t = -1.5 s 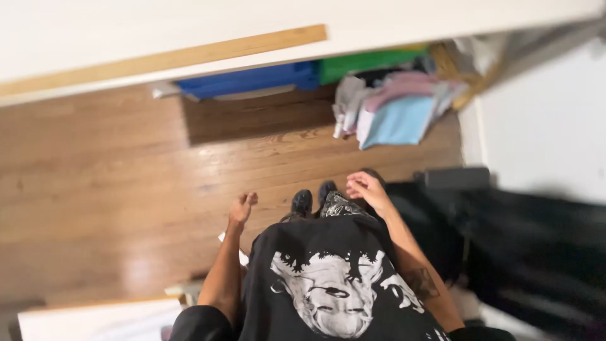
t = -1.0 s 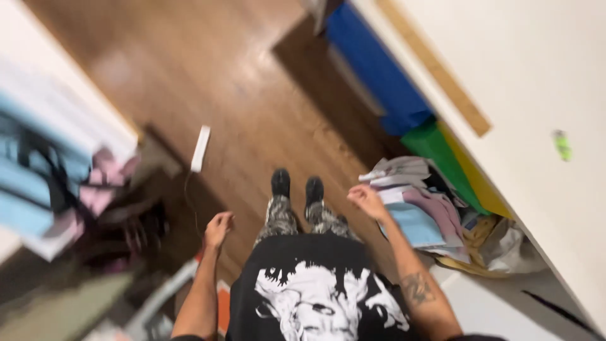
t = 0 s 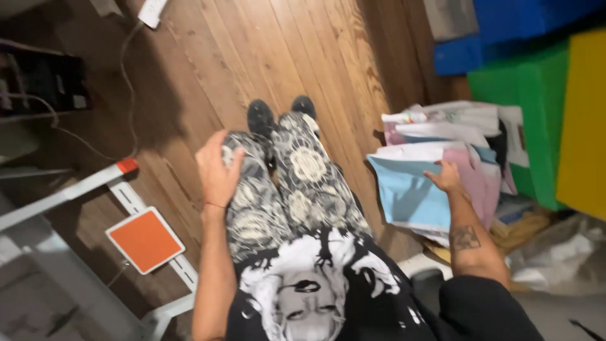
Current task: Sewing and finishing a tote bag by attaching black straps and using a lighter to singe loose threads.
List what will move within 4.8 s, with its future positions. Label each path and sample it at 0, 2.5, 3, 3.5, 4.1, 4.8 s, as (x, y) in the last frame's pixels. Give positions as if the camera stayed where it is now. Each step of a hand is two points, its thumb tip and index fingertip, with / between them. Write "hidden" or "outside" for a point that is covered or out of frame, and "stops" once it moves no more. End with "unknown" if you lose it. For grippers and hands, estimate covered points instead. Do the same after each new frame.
pink and blue tote bag fabric: (426, 192) (140, 274) outside outside outside outside
left hand: (242, 153)/(227, 135) (199, 306)/(103, 298) outside outside outside outside
right hand: (423, 174)/(436, 162) (183, 237)/(129, 265) outside outside outside outside

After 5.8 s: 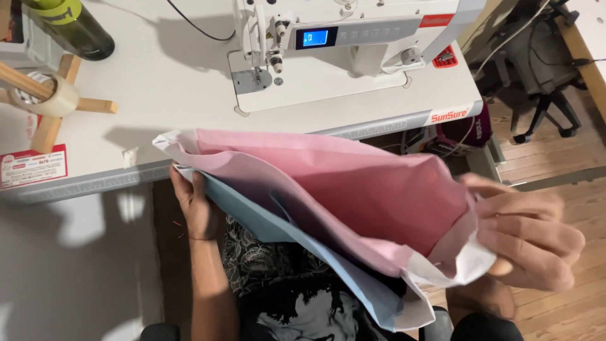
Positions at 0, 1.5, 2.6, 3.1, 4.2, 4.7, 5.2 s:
pink and blue tote bag fabric: (327, 213) (368, 230) (321, 176) (296, 179) (382, 172) (466, 186) (339, 160)
left hand: (195, 174)/(181, 155) (186, 256)/(185, 239) (180, 224)/(149, 206) (154, 224)/(121, 200) (246, 151)/(237, 140) (376, 176)/(382, 155) (290, 195)/(236, 153)
right hand: (477, 264)/(494, 237) (537, 186)/(534, 175) (448, 132)/(457, 99) (463, 110)/(461, 123) unknown

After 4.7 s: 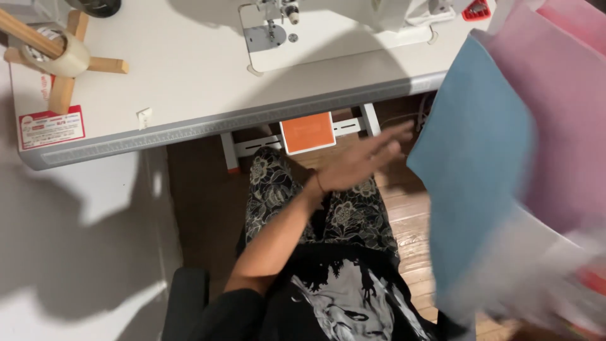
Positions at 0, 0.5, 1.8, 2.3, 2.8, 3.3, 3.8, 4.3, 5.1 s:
pink and blue tote bag fabric: (521, 161) (358, 129) (321, 148) (319, 146) (320, 135) (321, 133) (332, 128) (324, 133) (324, 133)
left hand: (399, 147)/(406, 125) (305, 165)/(249, 120) unknown
right hand: (594, 125)/(597, 110) (280, 107)/(281, 86) (401, 143)/(396, 155) (398, 146)/(403, 161) (401, 144)/(402, 157) (404, 156)/(409, 154) (398, 154)/(416, 135) (468, 198)/(494, 179) outside

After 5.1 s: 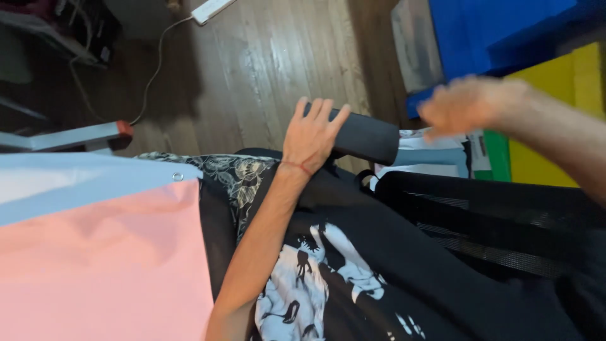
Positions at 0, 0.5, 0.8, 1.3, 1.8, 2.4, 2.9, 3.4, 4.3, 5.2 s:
pink and blue tote bag fabric: (99, 251) (99, 251) (99, 251) (99, 251) (99, 251) (99, 251) (99, 251) (99, 251) (85, 259) (188, 131)
black webbing strap: hidden hidden hidden (487, 20) outside outside outside (232, 92) outside (329, 48)
left hand: (332, 122)/(344, 102) (325, 119)/(340, 96) (320, 116)/(336, 92) (322, 123)/(336, 100) (354, 165)/(343, 110) (220, 60)/(242, 22) (100, 72)/(123, 46) (277, 102)/(279, 103) (207, 272)/(216, 249) outside/(11, 253)
right hand: (424, 143)/(434, 118) (454, 227)/(439, 180) (459, 183)/(448, 155) (556, 55)/(551, 52) unknown

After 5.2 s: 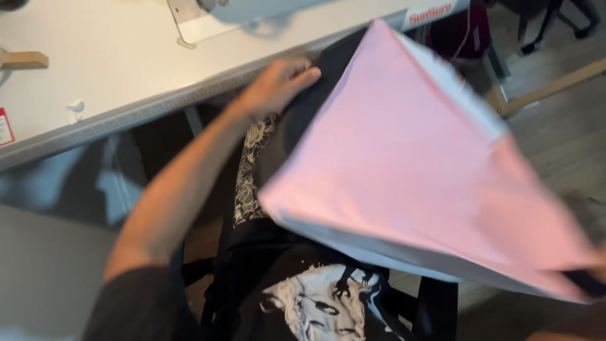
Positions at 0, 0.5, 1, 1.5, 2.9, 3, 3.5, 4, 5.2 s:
pink and blue tote bag fabric: (407, 170) (376, 197) (369, 157) (360, 161) (382, 158) (384, 161) (378, 158) (374, 149) (373, 143)
black webbing strap: (582, 282) (399, 231) (342, 162) (328, 171) (436, 170) (438, 171) (433, 174) (430, 165) (425, 158)
left hand: (312, 73)/(317, 82) (315, 159)/(302, 140) (324, 71)/(320, 67) (373, 91)/(370, 75) (438, 117)/(455, 108) (437, 122)/(455, 112) (436, 124)/(447, 113) (433, 100)/(436, 91) (433, 102)/(429, 91)
right hand: (554, 282)/(531, 267) (412, 243)/(405, 245) (344, 131)/(339, 136) (332, 137)/(330, 135) (450, 141)/(453, 138) (451, 140)/(459, 140) (442, 129)/(502, 104) (457, 137)/(522, 111) (440, 101)/(448, 92)

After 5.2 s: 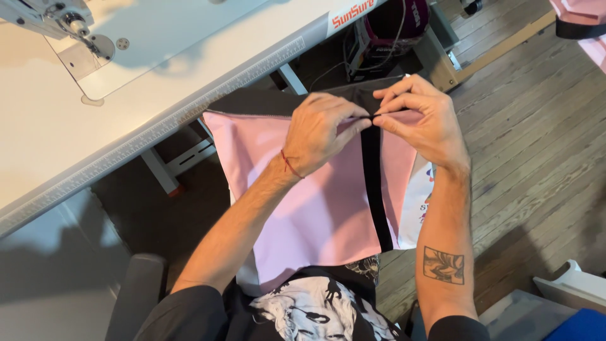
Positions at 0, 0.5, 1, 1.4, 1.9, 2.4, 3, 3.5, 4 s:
pink and blue tote bag fabric: (317, 185) (321, 183) (308, 171) (304, 178) (309, 165) (306, 167) (293, 170) (316, 187) (335, 197)
black webbing strap: (374, 185) (368, 180) (353, 164) (353, 172) (355, 142) (350, 138) (338, 139) (354, 185) (376, 193)
small magnet with sewing pins: hidden hidden hidden (301, 2) (296, 13) (291, 8) (280, 12) stops
single sewing pin: hidden hidden hidden hidden hidden (310, 1) (348, 59) (348, 127) (383, 138)
left hand: (368, 126)/(362, 116) (355, 118)/(351, 114) (341, 112)/(336, 106) (334, 111)/(330, 108) (326, 73)/(322, 69) (317, 69)/(315, 69) (310, 87)/(305, 84) (336, 125)/(336, 117) (371, 138)/(370, 127)
right hand: (376, 123)/(381, 113) outside outside (310, 11)/outside (310, 8)/(308, 6) (314, 1)/(313, 1) (348, 57)/(350, 55) (354, 137)/(361, 136) (385, 145)/(393, 150)

